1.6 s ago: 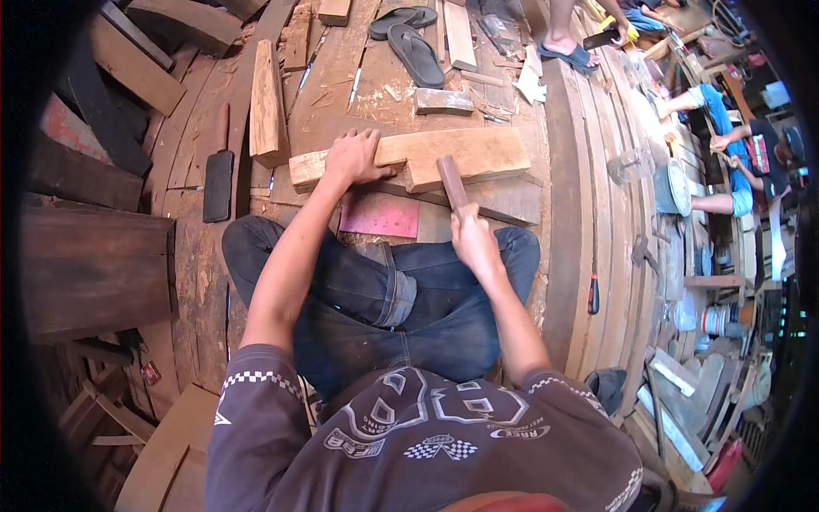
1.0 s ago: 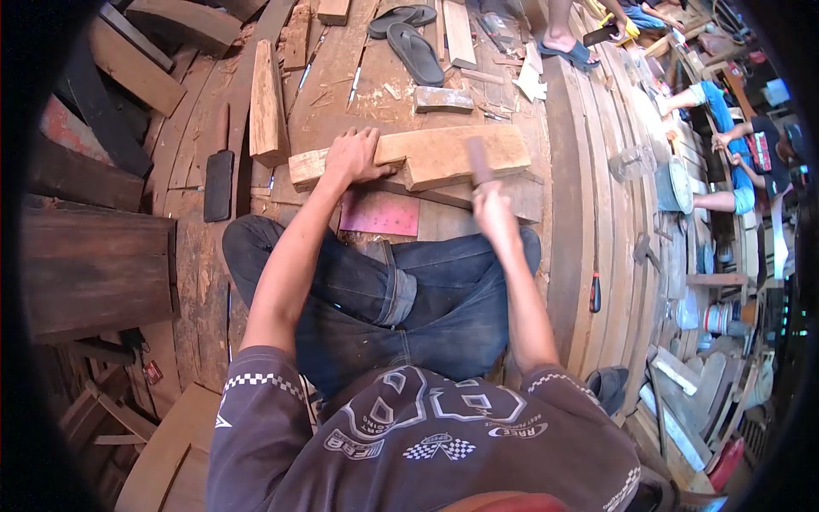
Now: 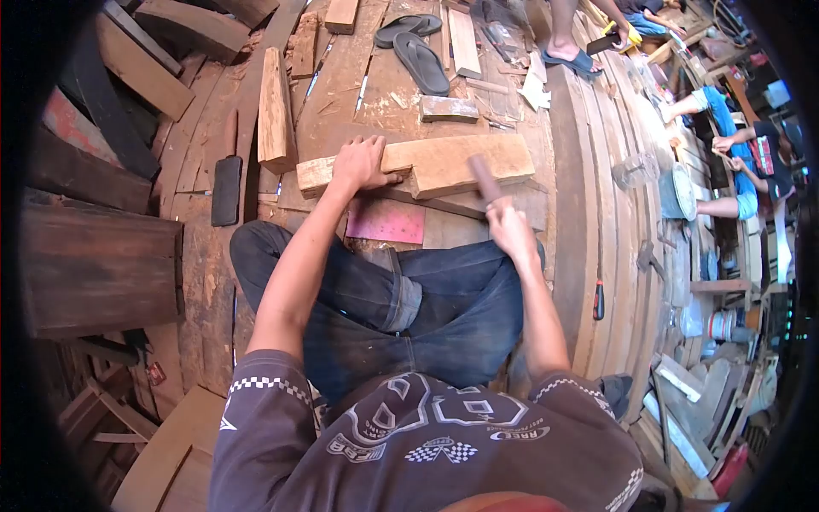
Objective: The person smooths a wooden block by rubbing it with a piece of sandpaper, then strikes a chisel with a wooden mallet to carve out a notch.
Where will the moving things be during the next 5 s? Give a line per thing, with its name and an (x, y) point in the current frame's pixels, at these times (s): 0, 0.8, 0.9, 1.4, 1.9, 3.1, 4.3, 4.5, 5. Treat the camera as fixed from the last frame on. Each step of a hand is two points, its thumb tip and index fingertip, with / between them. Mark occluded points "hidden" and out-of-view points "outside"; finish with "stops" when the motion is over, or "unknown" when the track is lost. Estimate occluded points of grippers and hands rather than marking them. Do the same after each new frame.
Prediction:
sandpaper-wrapped sanding stick: (486, 183) (537, 162) (538, 157) (478, 190) (472, 192) (463, 195) (464, 193) (476, 190) (489, 188)
right hand: (489, 211)/(500, 212) (528, 189)/(534, 188) (529, 185)/(531, 188) (473, 218)/(486, 215) (476, 225)/(493, 187) (455, 228)/(484, 196) (457, 227)/(484, 197) (474, 219)/(498, 190) (483, 219)/(503, 193)

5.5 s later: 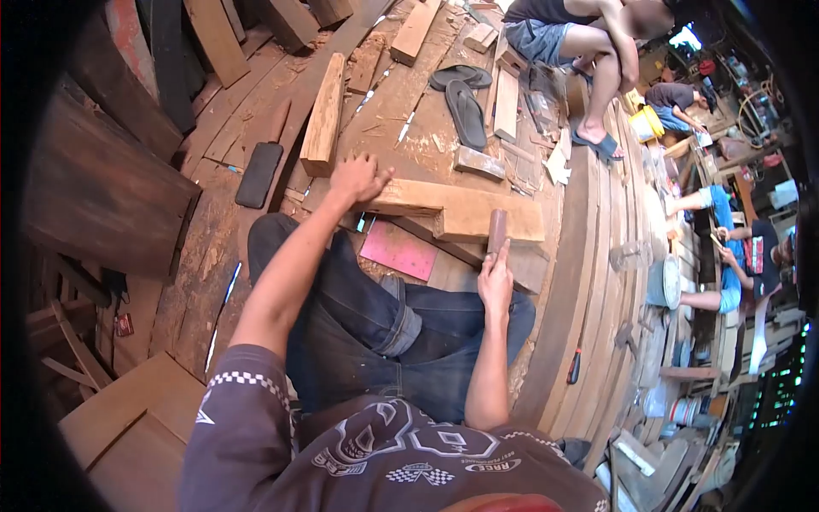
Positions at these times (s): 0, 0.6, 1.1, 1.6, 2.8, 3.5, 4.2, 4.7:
sandpaper-wrapped sanding stick: (496, 237) (492, 223) (490, 218) (474, 218) (460, 229) (493, 228) (445, 235) (454, 238)
right hand: (486, 257)/(509, 238) (480, 251)/(498, 229) (486, 242)/(500, 221) (474, 247)/(486, 219) (468, 261)/(477, 232) (488, 257)/(506, 231) (457, 266)/(470, 232) (460, 270)/(473, 238)

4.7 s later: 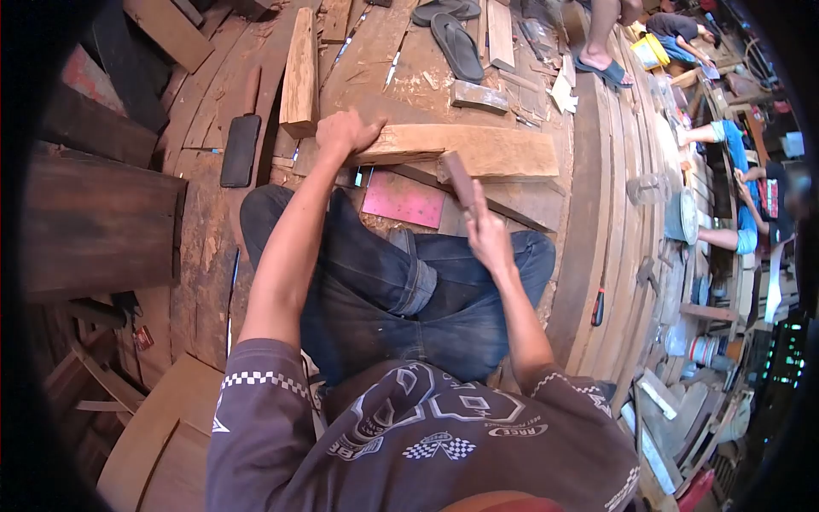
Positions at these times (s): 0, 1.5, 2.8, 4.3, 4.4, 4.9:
notched light wooden block: (440, 146) (472, 155) (462, 145) (450, 148) stops
sandpaper-wrapped sanding stick: (461, 182) (517, 167) (497, 187) (478, 192) (508, 179) (505, 178)
left hand: (386, 120)/(352, 122) (447, 160)/(444, 158) (399, 167)/(385, 122) (391, 162)/(378, 116) stops
right hand: (471, 216)/(482, 180) (511, 197)/(532, 173) (511, 220)/(518, 185) (485, 226)/(496, 183) (508, 210)/(525, 168) (508, 210)/(523, 169)

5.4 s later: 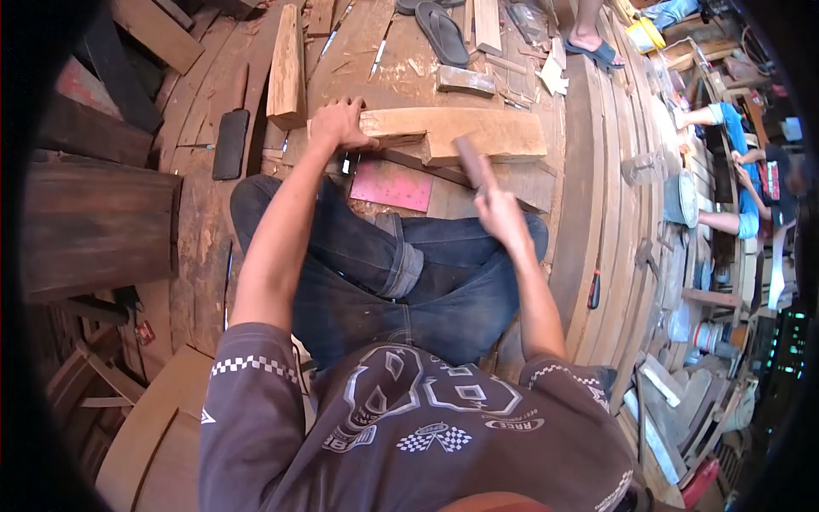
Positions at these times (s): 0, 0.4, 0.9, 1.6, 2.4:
sandpaper-wrapped sanding stick: (471, 165) (470, 153) (483, 141) (490, 154) (446, 146)
right hand: (484, 193)/(495, 152) (468, 187)/(480, 147) (478, 175)/(490, 135) (501, 173)/(513, 145) (461, 169)/(474, 135)

